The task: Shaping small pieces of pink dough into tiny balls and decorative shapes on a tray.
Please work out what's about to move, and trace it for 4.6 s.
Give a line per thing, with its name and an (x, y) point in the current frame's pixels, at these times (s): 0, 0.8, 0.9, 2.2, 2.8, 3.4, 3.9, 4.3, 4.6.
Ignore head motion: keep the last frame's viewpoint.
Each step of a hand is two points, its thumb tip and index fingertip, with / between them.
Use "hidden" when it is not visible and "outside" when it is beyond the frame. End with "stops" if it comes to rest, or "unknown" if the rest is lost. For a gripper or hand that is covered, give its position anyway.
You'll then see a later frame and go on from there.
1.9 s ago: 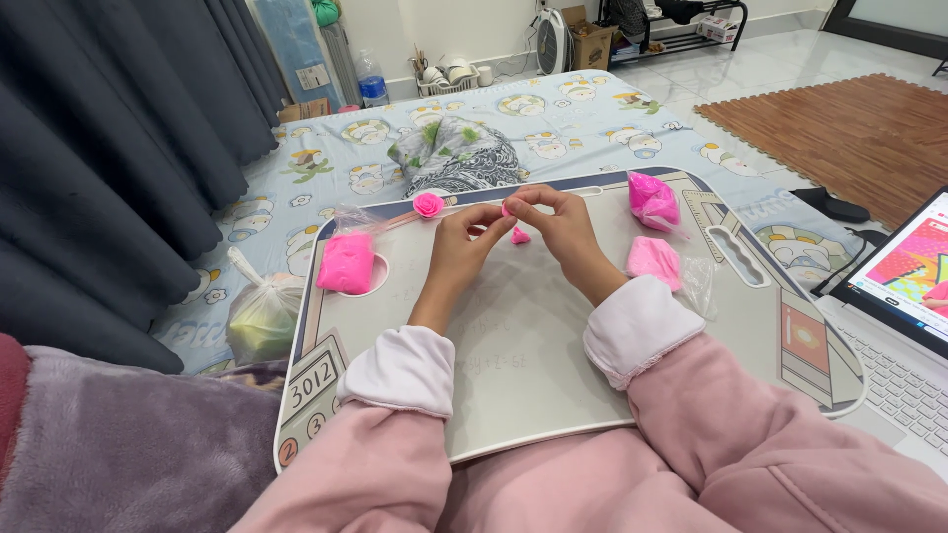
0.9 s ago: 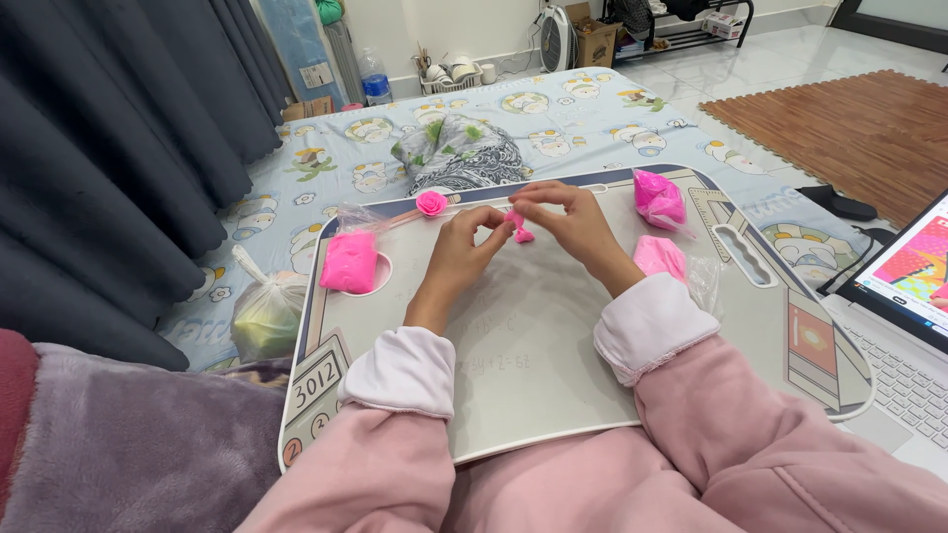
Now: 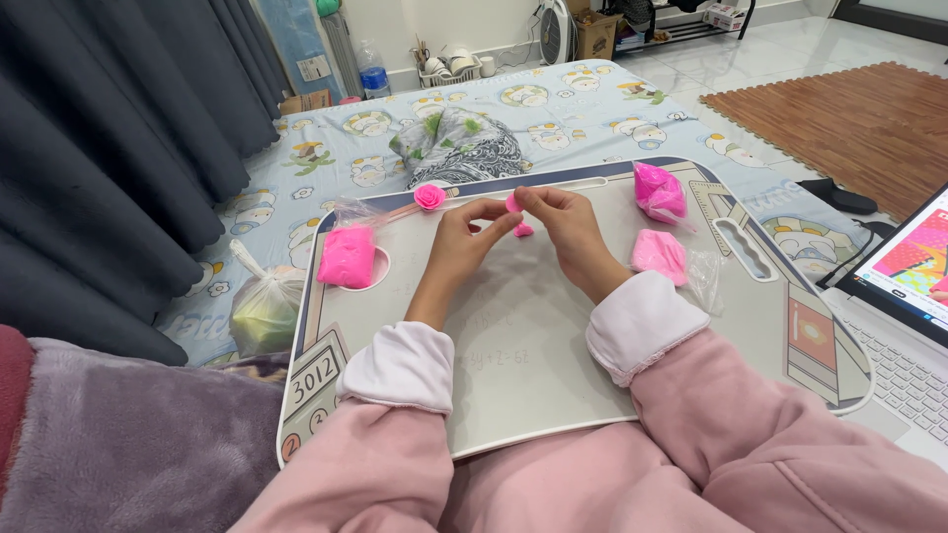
flat pink dough petal: (514, 204) (503, 204) (504, 208) (507, 214) (516, 206) (521, 206) (521, 178) (524, 175) (518, 182)
small pink dough rosebud: (523, 230) (523, 230) (523, 230) (523, 230) (523, 230) (516, 218) (500, 180) (492, 182) (488, 178)
left hand: (526, 214)/(519, 208) (515, 210)/(511, 207) (515, 216)/(511, 212) (524, 226)/(514, 215) (515, 223)/(505, 203) (471, 211)/(470, 195) (513, 207)/(505, 184) (508, 194)/(491, 174) (502, 189)/(487, 175)
right hand: (512, 187)/(508, 200) (516, 180)/(505, 189) (509, 199)/(508, 193) (514, 208)/(510, 207) (524, 202)/(520, 200) (531, 201)/(521, 203) (534, 171)/(518, 169) (538, 169)/(520, 169) (532, 175)/(521, 176)

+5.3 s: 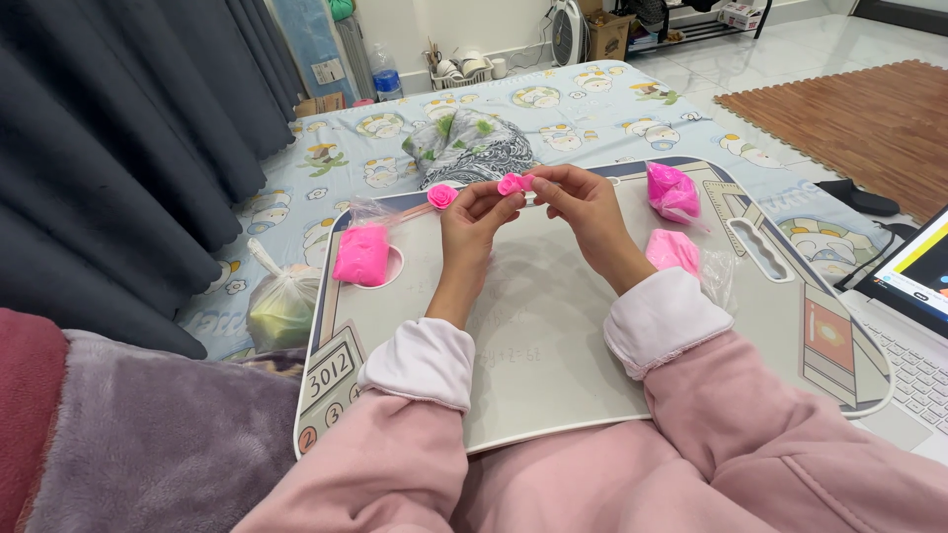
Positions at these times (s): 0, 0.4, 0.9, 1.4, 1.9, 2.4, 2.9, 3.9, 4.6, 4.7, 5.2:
small pink dough rosebud: (510, 185) (508, 184) (504, 188) (508, 191) (499, 192) (498, 196) (517, 199) (512, 196) (524, 203) stops
left hand: (523, 196)/(508, 184) (523, 196)/(505, 176) (526, 199)/(509, 179) (532, 204)/(512, 186) (527, 203)/(503, 192) (529, 207)/(500, 197) (544, 220)/(516, 198) (524, 207)/(508, 191) (532, 215)/(521, 195) stops
right hand: (532, 181)/(527, 173) (534, 181)/(521, 174) (529, 191)/(523, 178) (524, 195)/(519, 186) (529, 202)/(516, 192) (527, 196)/(513, 184) (534, 192)/(516, 195) (518, 206)/(515, 182) (539, 183)/(525, 186) stops

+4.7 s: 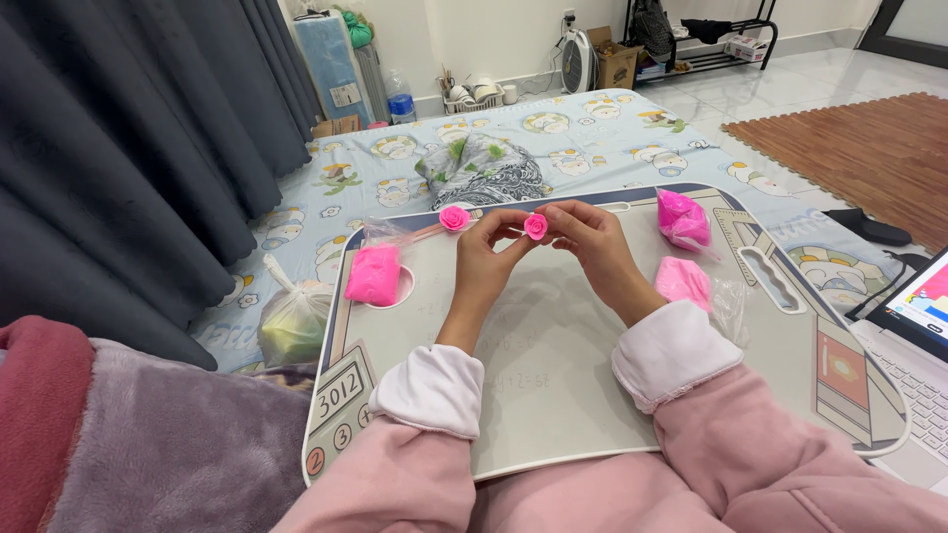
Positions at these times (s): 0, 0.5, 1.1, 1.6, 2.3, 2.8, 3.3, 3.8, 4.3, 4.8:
small pink dough rosebud: (536, 225) (537, 225) (528, 224) (541, 245) stops
oblong pink dough lump: hidden hidden hidden (487, 271) (498, 254) (497, 256) (488, 247) (490, 259) (488, 268) (490, 270)
tiny pink dough piece: hidden hidden hidden hidden hidden hidden (510, 230) (530, 216) (528, 223) (517, 234)
left hand: (545, 238)/(533, 218) (548, 240)/(537, 219) (541, 258)/(515, 223) (504, 260)/(490, 260) (515, 241)/(516, 241) (514, 239)/(516, 248) (505, 227)/(505, 233) (514, 270)/(505, 261) (515, 258)/(500, 256) (503, 228)/(491, 232)
right hand: (552, 207)/(536, 209) (554, 204)/(539, 210) (539, 227)/(531, 213) (547, 239)/(547, 237) (529, 246)/(518, 221) (515, 247)/(513, 238) (509, 227)/(511, 230) (534, 211)/(531, 203) (531, 231)/(526, 217) (520, 236)/(521, 230)

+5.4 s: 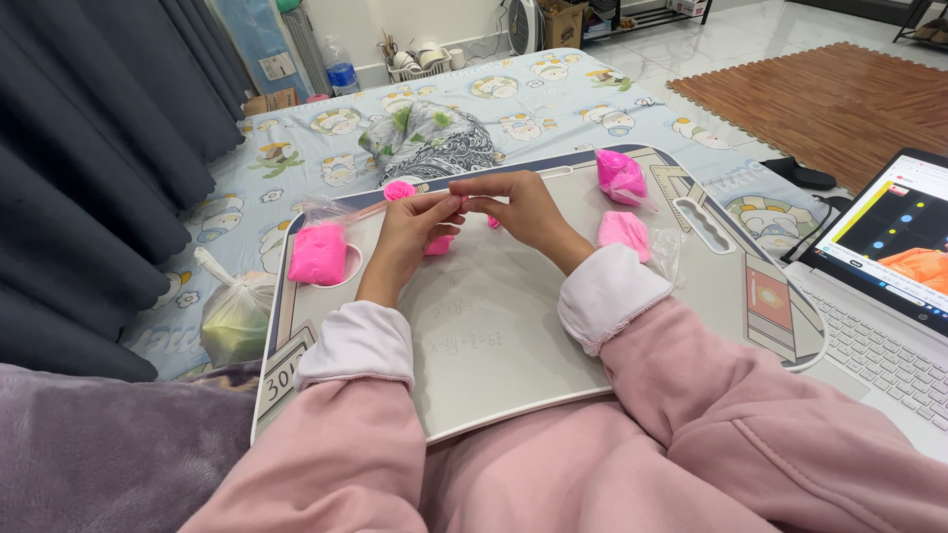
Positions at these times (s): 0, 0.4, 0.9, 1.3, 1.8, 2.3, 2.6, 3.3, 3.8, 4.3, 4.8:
tiny pink dough piece: (462, 201) (463, 201) (478, 187) (480, 188) (450, 204) (440, 210) (435, 214) (422, 222) (431, 212) (462, 175) (466, 171)
left hand: (462, 199)/(464, 195) (461, 197)/(467, 201) (441, 241)/(443, 228) (444, 244)/(449, 234) (410, 160)/(437, 156) (363, 178)/(413, 143) (364, 180)/(417, 143) (354, 182)/(402, 143) (356, 176)/(409, 140) (458, 173)/(462, 158) (473, 185)/(463, 163)
right hand: (464, 206)/(451, 183) (460, 209)/(456, 188) (470, 195)/(481, 185) (477, 191)/(478, 179) (451, 208)/(452, 195) (419, 222)/(420, 221) (418, 231)/(415, 221) (424, 226)/(421, 224) (430, 214)/(431, 207) (459, 180)/(461, 171) (464, 170)/(463, 167)

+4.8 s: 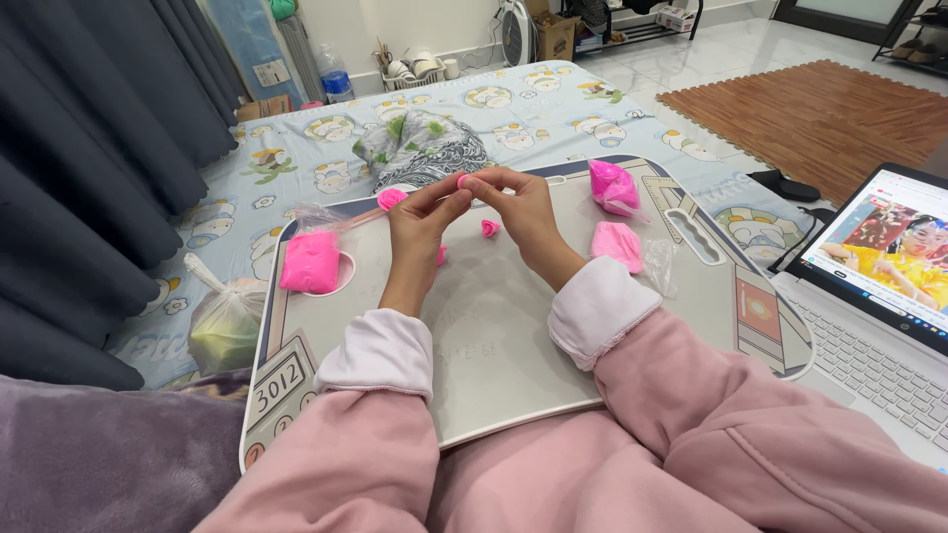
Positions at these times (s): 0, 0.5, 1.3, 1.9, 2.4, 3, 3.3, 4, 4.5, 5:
tiny pink dough piece: (464, 181) (457, 187) (459, 190) (465, 202) (461, 207) (460, 197) (463, 207) stops
left hand: (471, 195)/(461, 173) (459, 194)/(450, 171) (471, 200)/(464, 190) (486, 224)/(477, 201) (475, 214)/(472, 208) (476, 207)/(473, 198) (475, 219)/(473, 212) (475, 218)/(471, 210) stops
right hand: (462, 179)/(461, 176) (458, 190)/(462, 173) (460, 186)/(458, 181) (461, 190)/(459, 196) (456, 207)/(458, 185) (460, 186)/(458, 178) (463, 209)/(465, 201) (463, 209)/(464, 197) (459, 213)/(459, 197) (460, 201)/(459, 193)

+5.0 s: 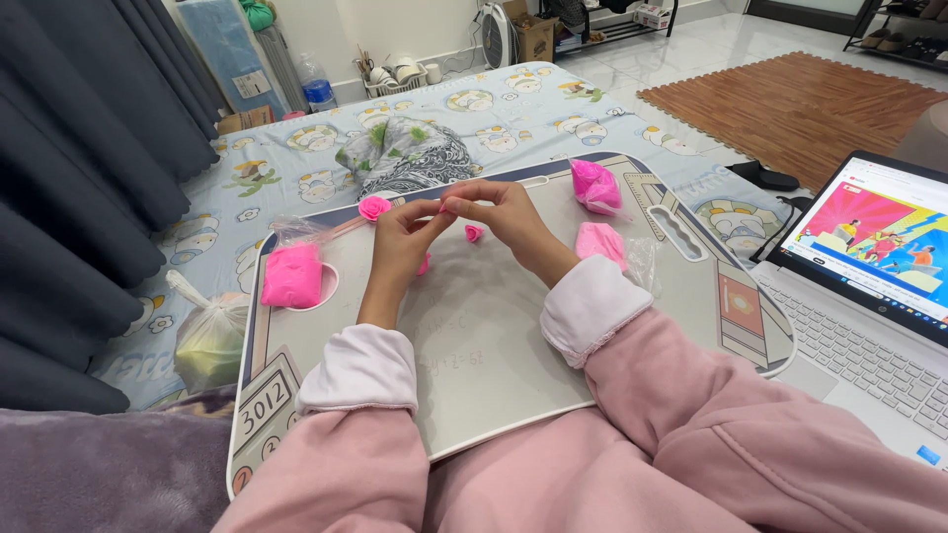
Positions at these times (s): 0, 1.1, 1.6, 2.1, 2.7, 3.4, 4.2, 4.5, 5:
left hand: (459, 214)/(455, 205) (465, 219)/(459, 209) (465, 222)/(462, 215) (442, 203)/(444, 192) (440, 203)/(435, 190) (449, 191)/(443, 193) (441, 197)/(433, 190) (375, 165)/(416, 175) (340, 200)/(388, 164)
right hand: (441, 203)/(440, 195) (446, 204)/(449, 201) (450, 206)/(451, 203) (447, 210)/(446, 196) (443, 210)/(442, 184) (448, 209)/(444, 193) (436, 199)/(431, 189) (430, 209)/(436, 193) (408, 225)/(410, 225)

